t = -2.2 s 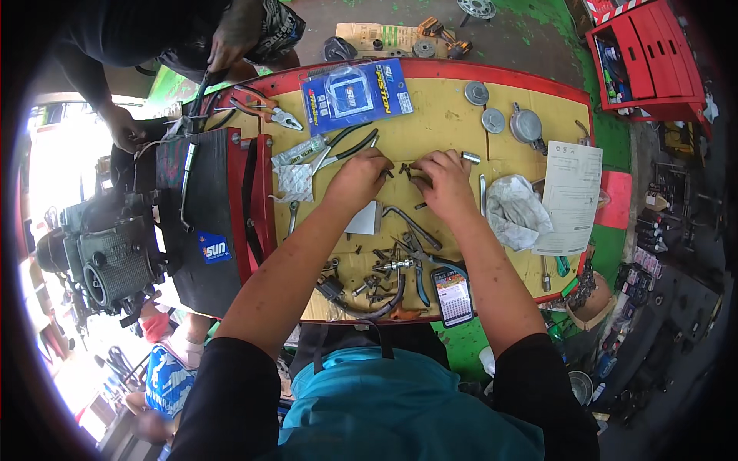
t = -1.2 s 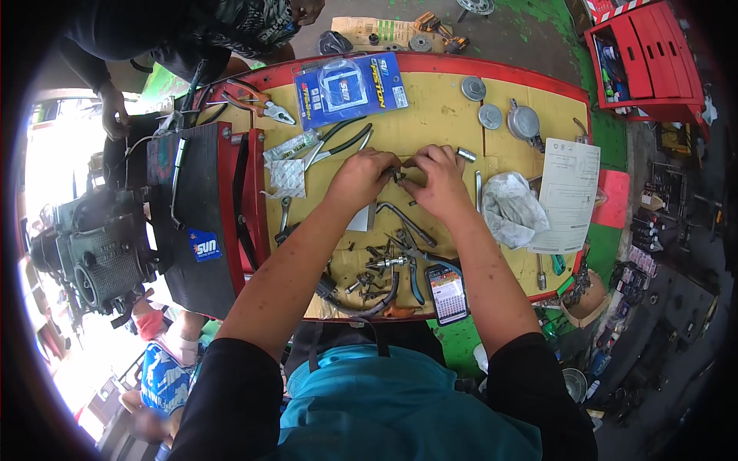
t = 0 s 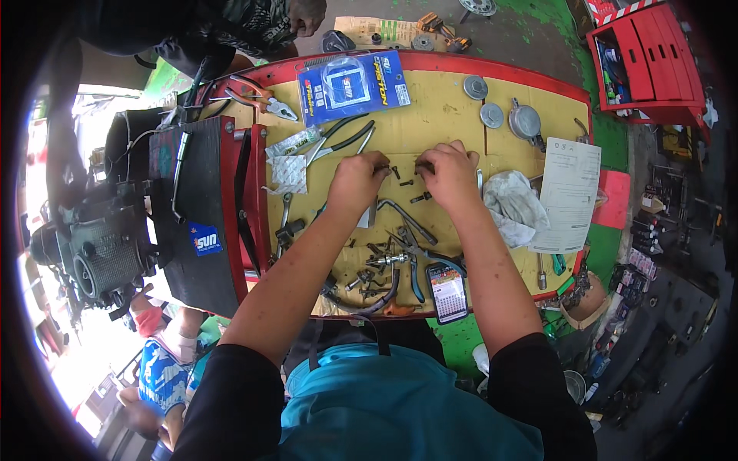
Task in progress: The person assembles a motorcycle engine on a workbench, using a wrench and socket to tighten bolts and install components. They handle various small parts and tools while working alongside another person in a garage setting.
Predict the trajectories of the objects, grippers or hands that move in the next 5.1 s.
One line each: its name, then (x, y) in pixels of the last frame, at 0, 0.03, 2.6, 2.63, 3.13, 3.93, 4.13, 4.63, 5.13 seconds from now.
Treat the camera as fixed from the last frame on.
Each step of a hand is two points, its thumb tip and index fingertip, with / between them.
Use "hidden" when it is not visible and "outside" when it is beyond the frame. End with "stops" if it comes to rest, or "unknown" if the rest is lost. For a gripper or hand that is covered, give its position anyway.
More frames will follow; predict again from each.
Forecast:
small dark bolt: (383, 169) (383, 169) (78, 189) (79, 188) (88, 185) (87, 184) (86, 184) (84, 185) hidden
small dark bolt: (417, 169) (418, 169) (69, 243) (71, 236) (80, 214) (85, 218) (86, 214) (82, 212) hidden
left hand: (386, 171)/(384, 165) (386, 171)/(384, 165) (76, 198)/(76, 182) (77, 197)/(78, 181) (89, 194)/(91, 183) (88, 194)/(87, 174) stops
right hand: (422, 171)/(423, 165) (422, 170)/(422, 165) (71, 246)/(66, 237) (74, 240)/(69, 230) (86, 221)/(80, 213) (91, 225)/(85, 215) (92, 223)/(86, 213) (94, 229)/(85, 215) (94, 223)/(88, 207)

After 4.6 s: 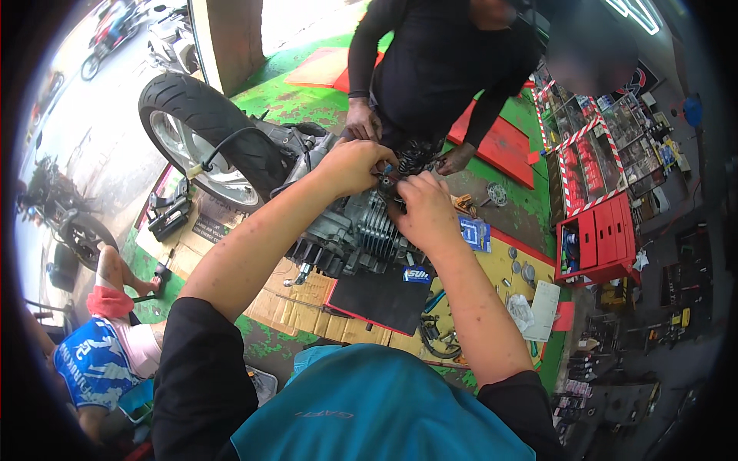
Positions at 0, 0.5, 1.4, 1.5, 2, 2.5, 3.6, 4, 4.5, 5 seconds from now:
left hand: (372, 175)/(392, 165) (371, 176)/(387, 164) (325, 161)/(345, 143) (329, 162)/(343, 139) (352, 274)/(346, 254) (389, 232)/(380, 193) (336, 315)/(325, 300) (270, 317)/(256, 305) stops
right hand: (390, 207)/(400, 193) (390, 204)/(393, 190) (468, 325)/(469, 322) (470, 315)/(471, 312) (475, 270)/(472, 262) (466, 299)/(462, 293) (464, 233)/(464, 219) (415, 189)/(414, 173) (423, 177)/(420, 162) (422, 176)/(422, 149)

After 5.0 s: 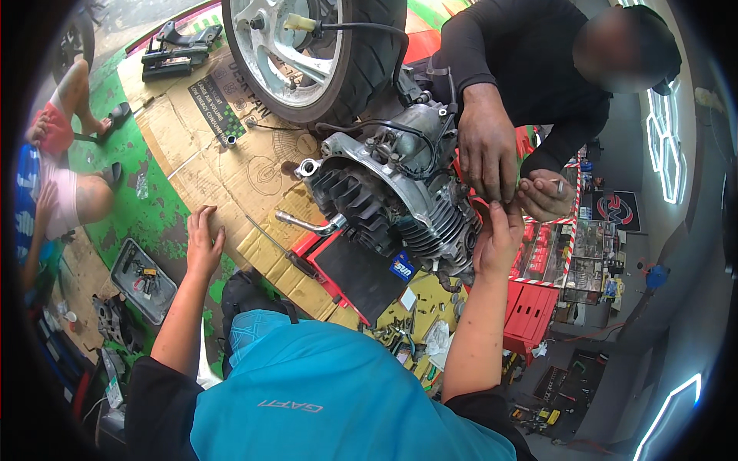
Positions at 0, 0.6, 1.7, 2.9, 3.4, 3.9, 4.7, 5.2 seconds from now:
long silver L-shaped hex key: (507, 129) (507, 129) (507, 186) (507, 180) (503, 163) (500, 158) (442, 119) (437, 116)
small dark bolt: hidden hidden hidden hidden hidden hidden (457, 177) (430, 181)
left hand: (220, 230)/(213, 209) (219, 230)/(211, 207) (216, 220)/(208, 201) (473, 199)/(471, 188) (477, 194)/(473, 183) (478, 193)/(471, 176) (465, 171)/(456, 160) (456, 161)/(451, 142)
right hand: (496, 203)/(505, 180) (524, 169)/(512, 163) (493, 189)/(508, 175) (502, 178)/(500, 164) (492, 171)/(492, 171) (490, 173)/(492, 171) (454, 326)/(446, 318) (404, 346)/(394, 344)

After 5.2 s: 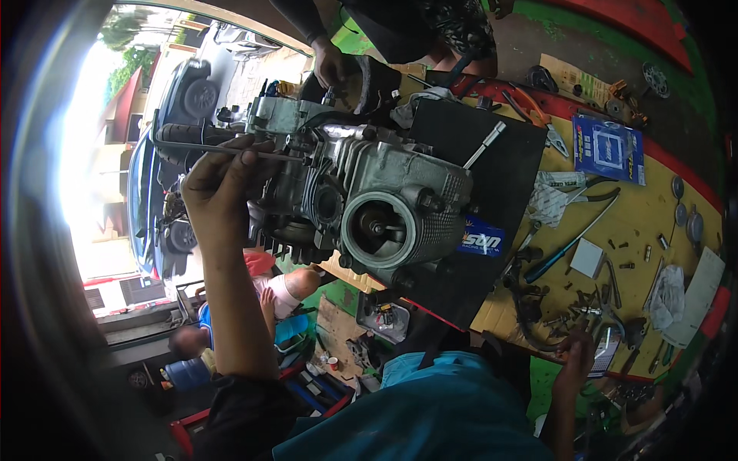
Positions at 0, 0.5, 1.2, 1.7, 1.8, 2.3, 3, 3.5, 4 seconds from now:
long silver L-shaped hex key: (225, 150) (218, 155) (220, 120) (218, 133) (220, 133) (222, 131) (228, 124) (225, 131) (227, 131)
small dark bolt: (306, 161) (298, 165) (293, 134) hidden hidden hidden (299, 137) (297, 141) hidden
left hand: (248, 154)/(249, 138) (244, 159)/(245, 143) (243, 119)/(245, 122) (248, 132)/(249, 132) (248, 132)/(249, 130) (248, 129)/(249, 131) (248, 119)/(251, 117) (250, 126)/(247, 131) (254, 124)/(250, 134)
right hand: (578, 343)/(570, 339) (578, 336)/(569, 334) (578, 327)/(570, 325) (578, 325)/(571, 320) stops

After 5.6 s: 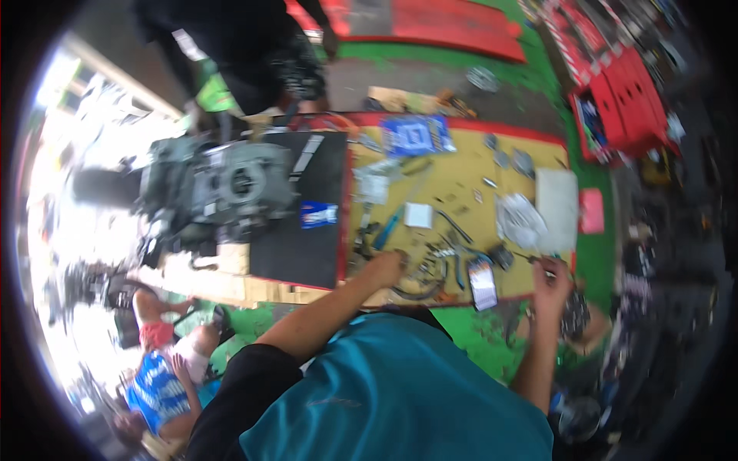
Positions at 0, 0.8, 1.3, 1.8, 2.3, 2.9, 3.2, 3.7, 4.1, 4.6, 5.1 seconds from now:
long silver L-shaped hex key: hidden (135, 126) (153, 118) (161, 118) (165, 122) (162, 123) (161, 117) hidden hidden hidden hidden
red-handled nut driver: (545, 269) (99, 135) (107, 132) (114, 129) (115, 138) (113, 142) (113, 131) hidden hidden hidden hidden
left hand: (404, 269)/(402, 262) (177, 141)/(163, 134) (194, 134)/(178, 130) (197, 133)/(181, 128) (203, 136)/(188, 120) (203, 135)/(188, 116) (201, 136)/(186, 117) (191, 138)/(180, 112) (183, 128)/(183, 115) (183, 128)/(185, 116) (196, 136)/(186, 107)
right hand: (539, 266)/(545, 259) (134, 121)/(127, 97) (142, 120)/(136, 98) (146, 118)/(141, 103) (136, 114)/(140, 101) (133, 119)/(137, 104) (139, 111)/(136, 95) (138, 118)/(138, 102) (135, 124)/(136, 110) (137, 124)/(135, 109) (144, 118)/(140, 100)

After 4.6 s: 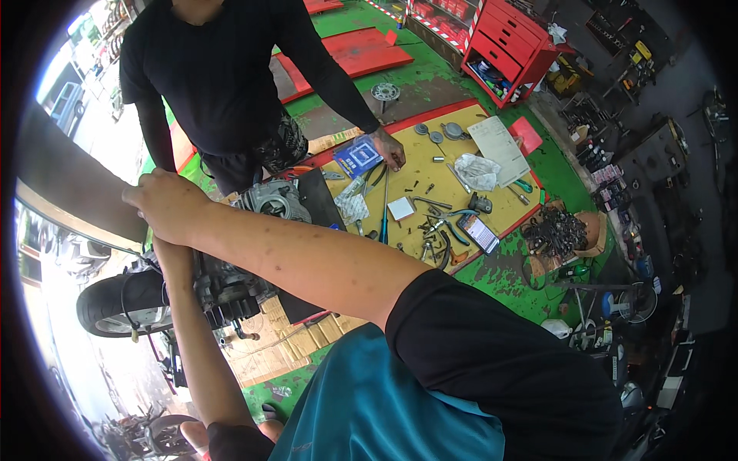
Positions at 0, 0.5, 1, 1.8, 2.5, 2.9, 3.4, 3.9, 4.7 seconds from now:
long silver L-shaped hex key: hidden hidden (167, 214) (159, 221) (184, 222) (176, 202) (178, 204) (182, 212) (188, 205)
red-handled nut driver: hidden hidden (148, 191) (234, 94) hidden hidden hidden hidden hidden
left hand: (180, 216)/(175, 208) (199, 214)/(178, 195) (201, 206)/(187, 216) (154, 211)/(164, 207) (182, 214)/(186, 203) (189, 212)/(192, 206) (194, 215)/(196, 210) (197, 219)/(198, 212) (204, 220)/(206, 214)
right hand: (144, 213)/(137, 201) (152, 203)/(140, 190) (149, 198)/(136, 191) (240, 76)/(240, 47) (429, 160)/(429, 152) (158, 178)/(141, 162) (175, 194)/(155, 199) (171, 207)/(179, 181) (151, 204)/(167, 206)

